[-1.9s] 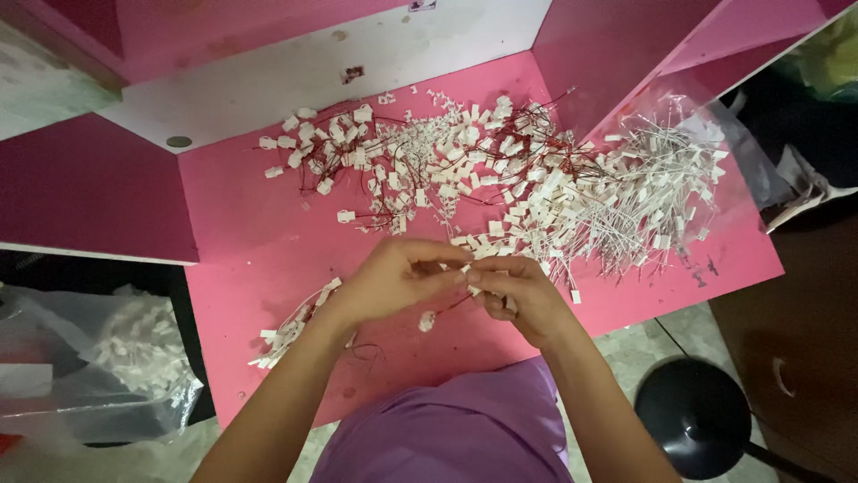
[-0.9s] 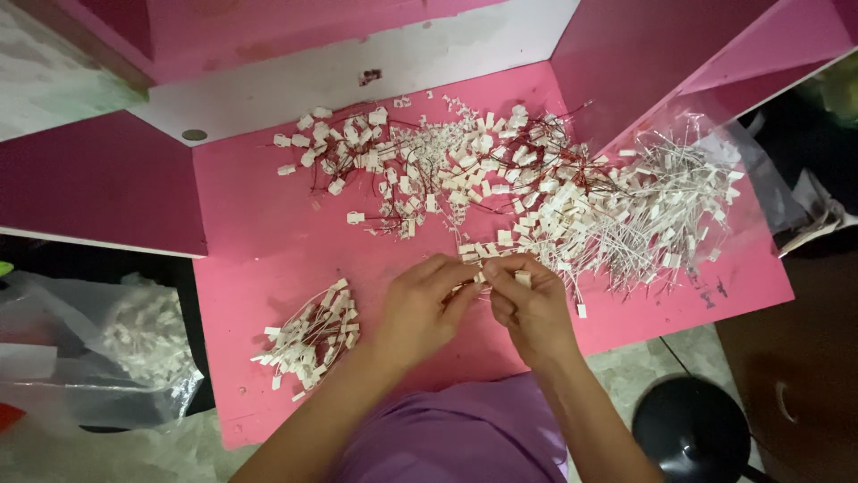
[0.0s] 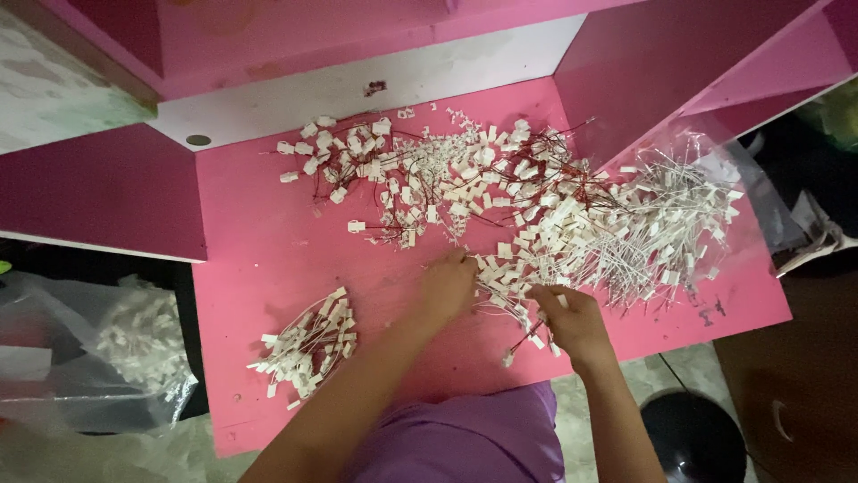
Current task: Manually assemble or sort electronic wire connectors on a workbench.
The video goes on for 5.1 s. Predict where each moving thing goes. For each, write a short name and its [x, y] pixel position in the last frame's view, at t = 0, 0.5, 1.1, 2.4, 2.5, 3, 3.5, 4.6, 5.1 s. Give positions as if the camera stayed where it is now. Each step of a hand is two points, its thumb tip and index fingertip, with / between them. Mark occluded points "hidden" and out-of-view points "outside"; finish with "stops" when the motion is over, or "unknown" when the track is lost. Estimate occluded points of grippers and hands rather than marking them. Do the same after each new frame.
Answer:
red-wired white connector: [526, 338] [507, 342] [471, 387] [491, 349] [492, 346] [489, 342] [510, 308] [490, 309] [456, 312]
white-wired connector: hidden [481, 282] [453, 297] [474, 321] [473, 323] [495, 306] [491, 310] [481, 298] [449, 301]
left hand: [472, 279]/[468, 268] [478, 261]/[477, 249] [455, 249]/[463, 252] [485, 295]/[495, 297] [486, 297]/[494, 297] [484, 302]/[491, 296] [479, 326]/[477, 329] [479, 312]/[469, 315] [448, 312]/[438, 316]
right hand: [537, 289]/[529, 295] [500, 294]/[495, 291] [453, 342]/[449, 336] [522, 284]/[505, 287] [520, 284]/[501, 285] [511, 285]/[496, 282] [516, 278]/[502, 291] [500, 297]/[483, 286] [463, 303]/[453, 294]

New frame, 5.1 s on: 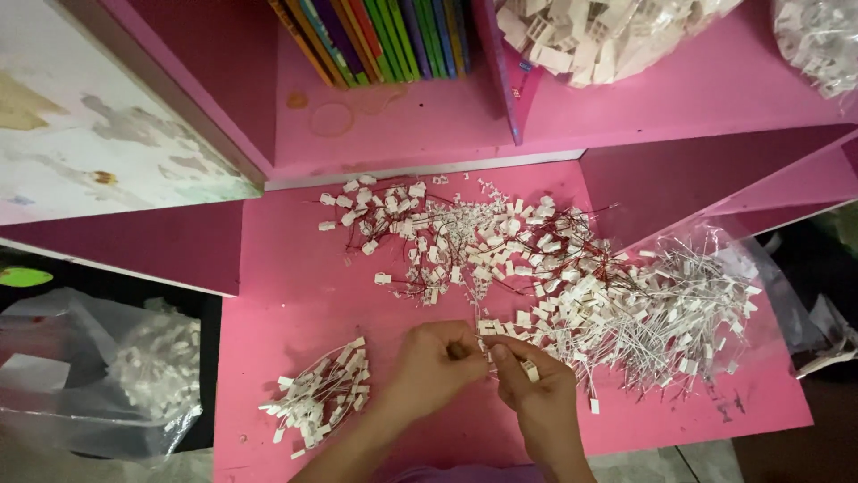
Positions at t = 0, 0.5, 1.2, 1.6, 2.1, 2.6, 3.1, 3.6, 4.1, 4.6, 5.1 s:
red-wired white connector: [489, 360] [481, 361] [481, 350] [473, 370] [481, 357] [506, 341] [510, 338] [506, 344] [487, 351] hidden hidden
white-wired connector: [483, 347] [477, 349] [475, 340] [455, 368] [459, 357] hidden hidden hidden hidden hidden hidden
red-wired white connector: [387, 279] [387, 279] [387, 279] [387, 279] [387, 279] [387, 279] [387, 279] [387, 279] [387, 279] [387, 279] [426, 315]
left hand: [481, 358]/[471, 361] [480, 367]/[472, 370] [474, 354]/[471, 350] [461, 300]/[462, 301] [485, 302]/[481, 302] [503, 330]/[511, 320] [509, 347]/[512, 326] [507, 352]/[511, 331] [481, 357]/[484, 346] [393, 307]/[396, 303] [433, 307]/[425, 310]
right hand: [497, 351]/[487, 341] [486, 356]/[479, 347] [487, 344]/[476, 339] [498, 348]/[489, 357] [504, 337]/[496, 343] [517, 329]/[506, 333] [532, 330]/[531, 335] [531, 336]/[527, 338] [501, 345]/[494, 349] [565, 337]/[548, 335] [489, 344]/[483, 348]

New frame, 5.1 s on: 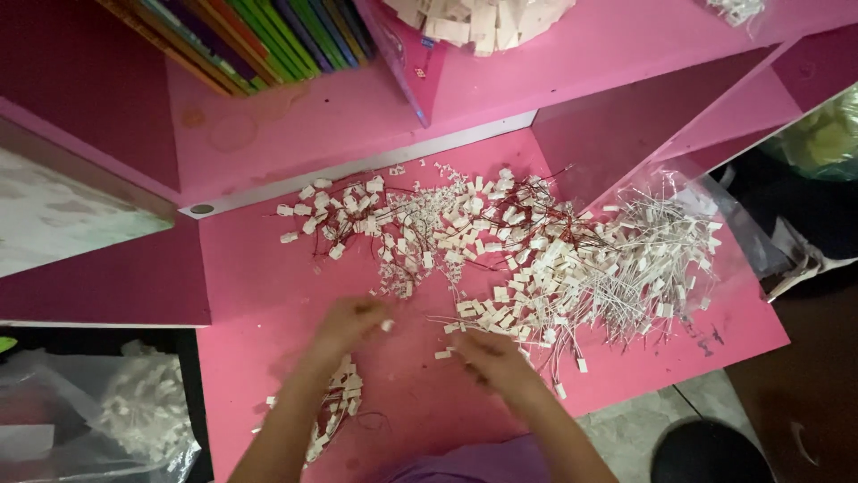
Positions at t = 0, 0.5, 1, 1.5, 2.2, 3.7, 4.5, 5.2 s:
red-wired white connector: [386, 322] [438, 349] [430, 376] [416, 400] [405, 401] [403, 412] [410, 411] [462, 338]
left hand: [394, 312]/[389, 315] [440, 343]/[447, 328] [448, 321]/[454, 323] [451, 337]/[458, 351] [445, 340]/[451, 344] [453, 356]/[453, 361] [456, 350]/[454, 359] [452, 348]/[456, 354]
right hand: [455, 338]/[453, 342] [449, 357]/[444, 361] [446, 391]/[440, 390] [479, 322]/[469, 321] [495, 329]/[476, 304] [497, 335]/[481, 314] [491, 332]/[477, 325] [480, 331]/[462, 331]

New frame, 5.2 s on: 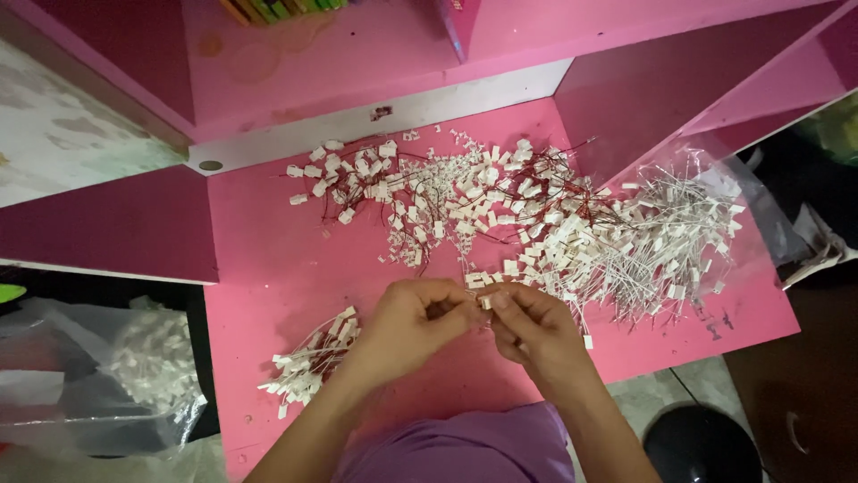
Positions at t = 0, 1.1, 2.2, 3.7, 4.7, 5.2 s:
red-wired white connector: [484, 303] [455, 314] [479, 319] [502, 305] [516, 366] [513, 363]
white-wired connector: hidden hidden hidden hidden [456, 282] [455, 314]
left hand: [471, 313]/[474, 319] [445, 301]/[450, 287] [463, 258]/[463, 255] [490, 316]/[492, 295] [447, 294]/[445, 297] [448, 322]/[449, 326]
right hand: [499, 298]/[479, 298] [519, 287]/[503, 296] [511, 291]/[507, 304] [518, 297]/[511, 302] [526, 312]/[519, 330] [505, 314]/[519, 255]

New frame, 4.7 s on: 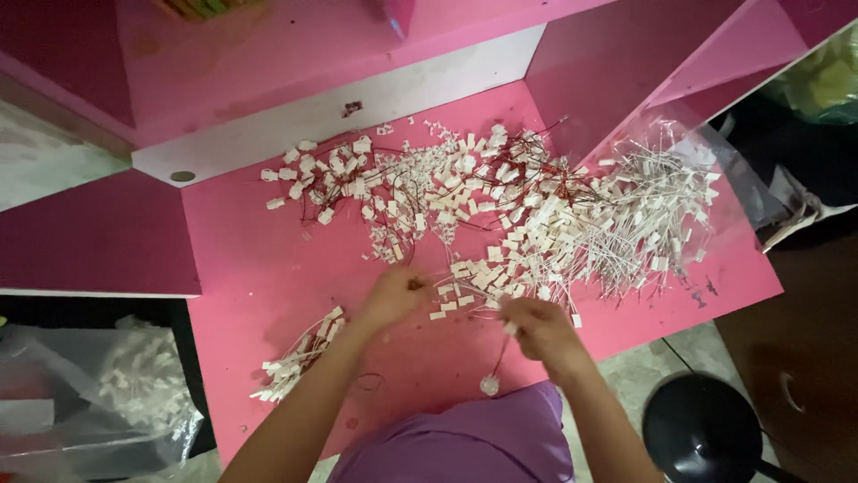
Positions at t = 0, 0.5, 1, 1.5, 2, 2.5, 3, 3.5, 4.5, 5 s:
red-wired white connector: [500, 357] [493, 355] [495, 383] [545, 364] [519, 372] [501, 365] [475, 347] [494, 303] [486, 299] [447, 295]
white-wired connector: [437, 279] [431, 311] [442, 279] [467, 282] [430, 330] [426, 363] [412, 356] [421, 364] [470, 306] [475, 309]
left hand: [429, 292]/[428, 295] [425, 320]/[428, 323] [440, 284]/[450, 285] [464, 297]/[472, 299] [457, 277]/[464, 280] [469, 301]/[473, 307] [457, 303]/[457, 314] [462, 317]/[460, 329] [463, 315]/[469, 318] [469, 325]/[463, 310]
right hand: [506, 302]/[501, 322] [481, 307]/[491, 247] [488, 306]/[474, 307] [482, 314]/[469, 325] [495, 286]/[480, 278] [491, 286]/[482, 282] [497, 279]/[485, 283] [505, 272]/[501, 284] [499, 274]/[503, 287] [515, 280]/[503, 277]

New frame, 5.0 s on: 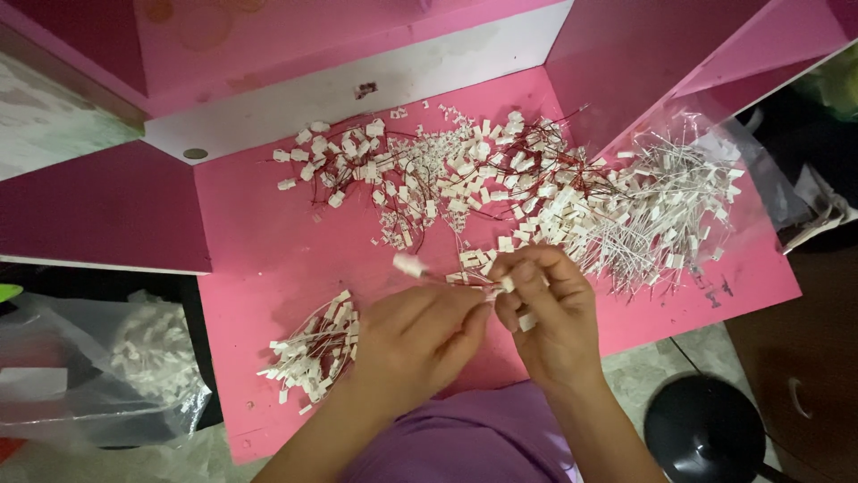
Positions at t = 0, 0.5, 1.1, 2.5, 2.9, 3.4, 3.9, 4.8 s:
red-wired white connector: [459, 279] [479, 287] [471, 286] [482, 334] [473, 339] [490, 282] [491, 278] [473, 288]
white-wired connector: [488, 294] [443, 299] [440, 297] [461, 343] [453, 350] hidden hidden hidden
left hand: [482, 310]/[478, 294] [463, 291]/[461, 290] [462, 292]/[460, 288] [439, 294]/[442, 282] [473, 288]/[476, 280] [477, 286]/[481, 268] [484, 295]/[485, 272] [467, 300]/[469, 281]
right hand: [529, 267]/[517, 263] [494, 282]/[483, 272] [482, 280]/[473, 271] [479, 296]/[479, 307] [486, 287]/[475, 295] [500, 269]/[498, 265] [504, 264]/[507, 276] [479, 275]/[479, 287]

